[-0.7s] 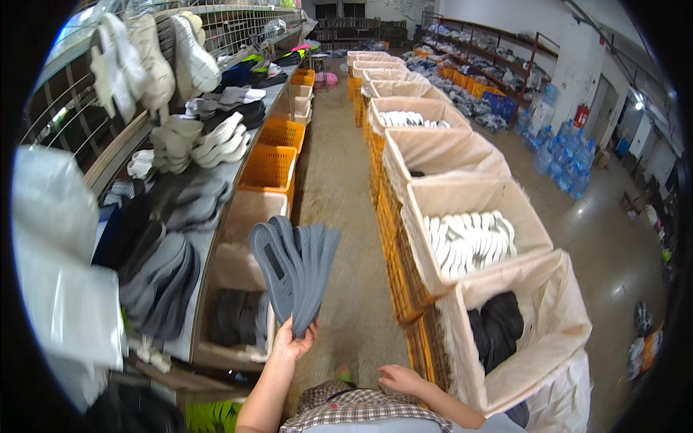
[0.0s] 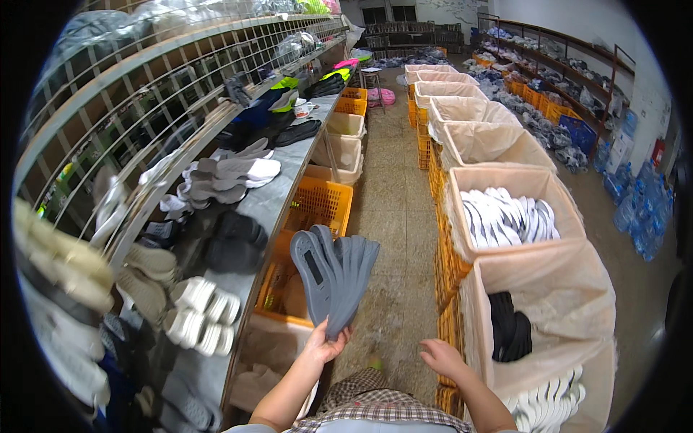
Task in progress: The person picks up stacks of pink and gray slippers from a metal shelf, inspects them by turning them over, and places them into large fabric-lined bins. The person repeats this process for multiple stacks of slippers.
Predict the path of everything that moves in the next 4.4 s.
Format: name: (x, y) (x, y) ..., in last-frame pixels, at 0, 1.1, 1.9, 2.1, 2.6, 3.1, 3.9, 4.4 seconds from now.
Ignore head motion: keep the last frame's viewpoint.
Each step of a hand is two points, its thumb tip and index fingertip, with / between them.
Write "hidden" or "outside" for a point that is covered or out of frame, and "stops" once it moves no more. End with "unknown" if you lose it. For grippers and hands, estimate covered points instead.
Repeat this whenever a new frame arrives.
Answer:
stack of gray slipper soles: (334, 276) (363, 104) (430, 74) (441, 77) (442, 96) (441, 115) (466, 92) (473, 106)
left hand: (330, 313)/(348, 317) (361, 115)/(367, 118) (415, 69)/(416, 68) (433, 73)/(438, 70) (440, 98)/(448, 100) (435, 107)/(447, 104) (460, 96)/(467, 87) (469, 109)/(476, 107)
right hand: (423, 356)/(423, 345) (408, 125)/(408, 125) (432, 99)/(437, 97) (435, 92)/(444, 89) (435, 107)/(439, 110) (435, 119)/(438, 126) (470, 115)/(472, 117) (465, 117)/(468, 121)

